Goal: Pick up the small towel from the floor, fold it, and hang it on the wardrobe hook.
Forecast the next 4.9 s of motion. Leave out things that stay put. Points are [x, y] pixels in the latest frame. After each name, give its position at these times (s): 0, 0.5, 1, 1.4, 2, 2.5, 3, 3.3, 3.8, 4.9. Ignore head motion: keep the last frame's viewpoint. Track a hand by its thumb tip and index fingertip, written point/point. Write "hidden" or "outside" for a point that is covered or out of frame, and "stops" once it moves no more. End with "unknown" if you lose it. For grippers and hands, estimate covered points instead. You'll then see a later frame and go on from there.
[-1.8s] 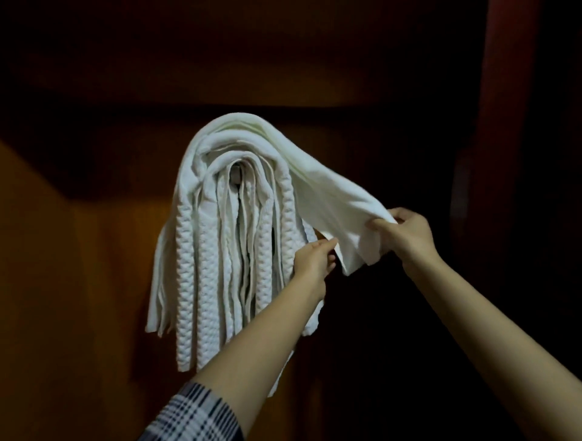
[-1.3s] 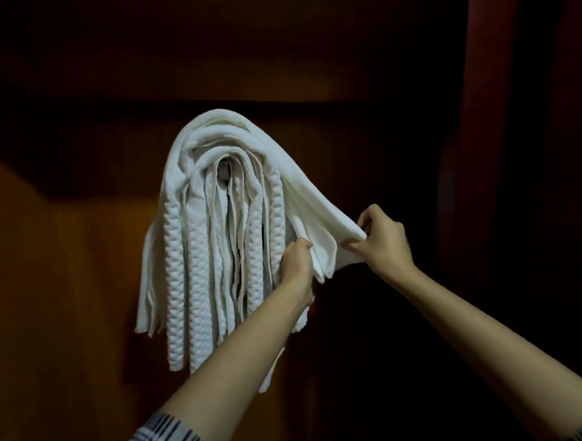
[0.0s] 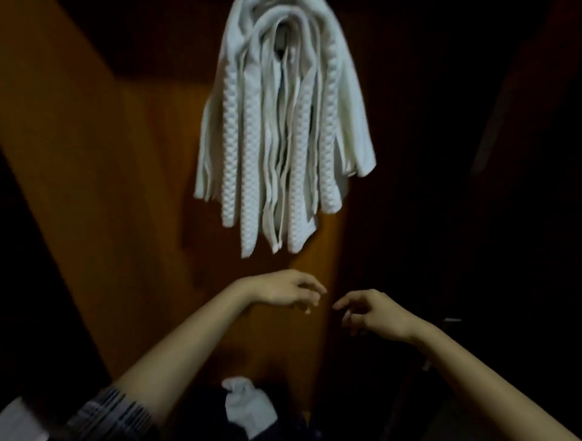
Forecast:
small white towel with blue flower logo: [249, 407] [249, 407] [249, 407] [249, 407] [239, 406] [247, 438] outside outside outside outside
left hand: [321, 294]/[327, 292] outside [201, 420]/[208, 416] [212, 433]/[217, 427] [230, 422]/[225, 413] outside/[228, 439] outside outside outside outside
right hand: [350, 317]/[334, 309] [290, 438]/[281, 437] [252, 433]/[253, 428] [244, 425]/[257, 410] [244, 412]/[244, 411] [247, 414]/[243, 426] outside outside outside outside

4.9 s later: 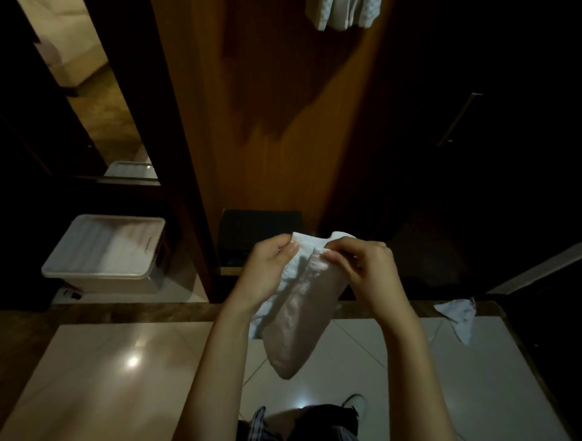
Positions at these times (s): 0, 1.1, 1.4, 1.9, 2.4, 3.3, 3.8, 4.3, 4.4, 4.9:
small white towel with blue flower logo: [302, 300] [293, 305] [297, 292] [283, 295] [280, 287] [293, 284] [293, 278] [256, 282] [255, 279] [270, 276]
left hand: [295, 241]/[307, 252] [323, 271]/[325, 249] [316, 253]/[322, 242] [291, 250]/[299, 250] [249, 243]/[259, 238] [233, 253]/[262, 242] [253, 245]/[271, 239] [185, 240]/[205, 238] [184, 242]/[203, 239] [233, 248]/[252, 239]
right hand: [322, 250]/[318, 250] [313, 241]/[313, 244] [313, 237]/[313, 239] [309, 256]/[313, 262] [313, 259]/[317, 234] [334, 235]/[330, 230] [342, 237]/[318, 233] [306, 283]/[308, 300] [305, 278]/[310, 295] [296, 271]/[290, 264]

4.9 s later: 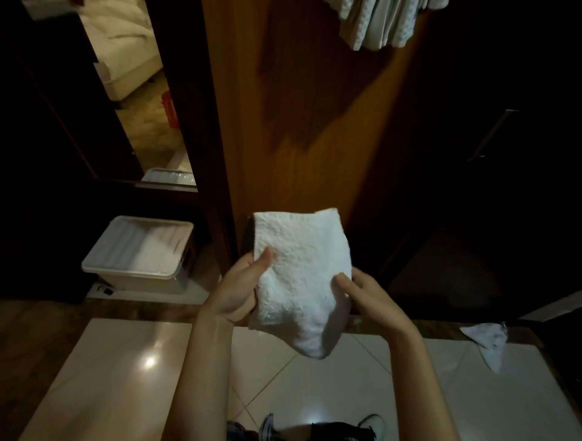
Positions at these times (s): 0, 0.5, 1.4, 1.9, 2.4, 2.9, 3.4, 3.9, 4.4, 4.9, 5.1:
small white towel with blue flower logo: [302, 277] [316, 272] [312, 278] [308, 286] [306, 290] [303, 308] [315, 279] [310, 312] [313, 299] [309, 280] [292, 256]
left hand: [272, 247]/[287, 241] [293, 251]/[298, 241] [299, 234]/[306, 225] [306, 239]/[312, 237] [301, 241]/[312, 236] [312, 248]/[325, 243] [313, 253]/[328, 246] [326, 273]/[339, 269] [345, 314]/[337, 262] [319, 251]/[318, 244] [291, 225]/[289, 228]
right hand: [329, 272]/[323, 267] [345, 247]/[342, 245] [323, 261]/[340, 251] [322, 253]/[346, 228] [327, 268]/[313, 229] [336, 278]/[325, 242] [327, 264]/[324, 259] [318, 267]/[317, 262] [326, 246]/[326, 244] [316, 254]/[324, 234] [287, 292]/[292, 265]

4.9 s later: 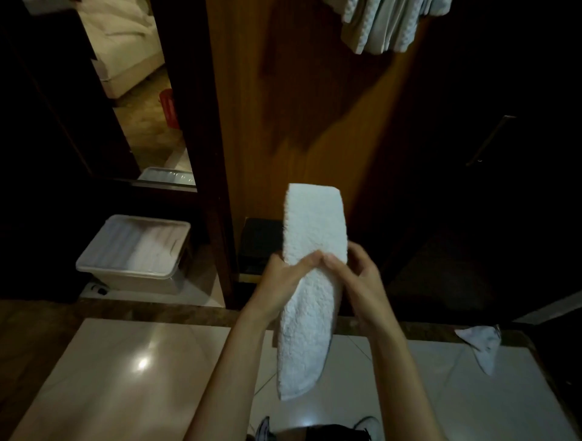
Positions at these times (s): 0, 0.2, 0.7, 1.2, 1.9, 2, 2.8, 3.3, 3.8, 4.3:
small white towel with blue flower logo: [312, 282] [294, 258] [301, 263] [269, 251] [259, 260] [259, 260] [271, 258] [325, 278] [314, 295] [324, 293]
left hand: [322, 253]/[321, 246] [294, 226]/[292, 230] [276, 235]/[295, 233] [252, 231]/[250, 234] [239, 243]/[239, 260] [238, 244]/[244, 255] [254, 238]/[254, 254] [312, 272]/[305, 243] [320, 260]/[320, 241] [317, 268]/[306, 258]
right hand: [319, 256]/[327, 236] [289, 294]/[294, 267] [311, 282]/[311, 260] [309, 277]/[307, 258] [298, 263]/[302, 257] [297, 262]/[299, 258] [303, 257]/[303, 258] [327, 247]/[328, 246] [330, 253]/[335, 253] [332, 259]/[338, 256]

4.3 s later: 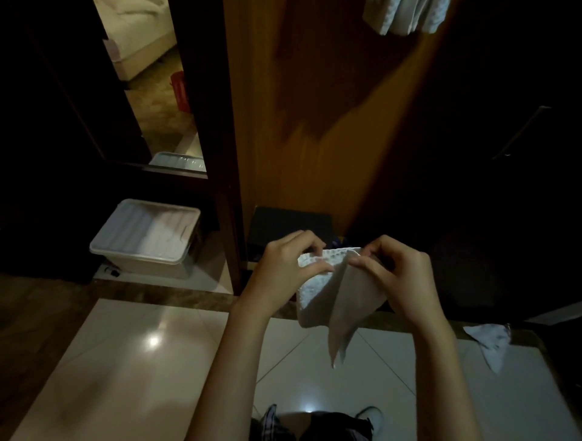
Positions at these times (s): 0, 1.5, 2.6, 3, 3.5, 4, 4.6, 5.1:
small white towel with blue flower logo: [338, 293] [313, 281] [324, 308] [336, 309] [331, 275] [315, 247] [302, 265] [325, 157]
left hand: [331, 265]/[320, 255] [324, 241]/[317, 213] [345, 246]/[347, 216] [360, 273]/[342, 199] [326, 226]/[271, 165] [302, 215]/[296, 176] [295, 224]/[267, 186] [300, 129]/[273, 99]
right hand: [348, 257]/[354, 254] [331, 277]/[316, 259] [343, 256]/[351, 257] [355, 247]/[361, 248] [327, 264]/[329, 245] [318, 246]/[348, 189] [290, 279]/[305, 215] [355, 224]/[363, 200]

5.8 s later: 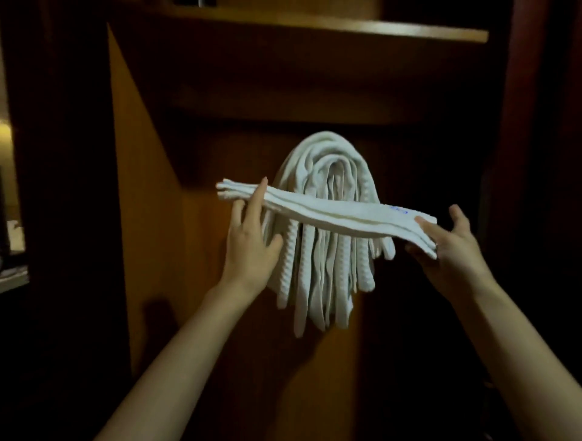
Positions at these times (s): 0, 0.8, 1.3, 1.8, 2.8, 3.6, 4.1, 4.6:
small white towel with blue flower logo: [329, 215] [339, 128] [333, 132] [327, 135] [325, 162] hidden hidden hidden
left hand: [277, 230]/[263, 173] [289, 121]/[294, 115] [284, 139]/[289, 126] [282, 166]/[291, 158] [387, 380]/[396, 371] outside outside outside
right hand: [415, 219]/[447, 202] [379, 133]/[386, 130] [381, 153]/[379, 144] [362, 167]/[355, 169] [461, 378]/[440, 373] outside outside outside

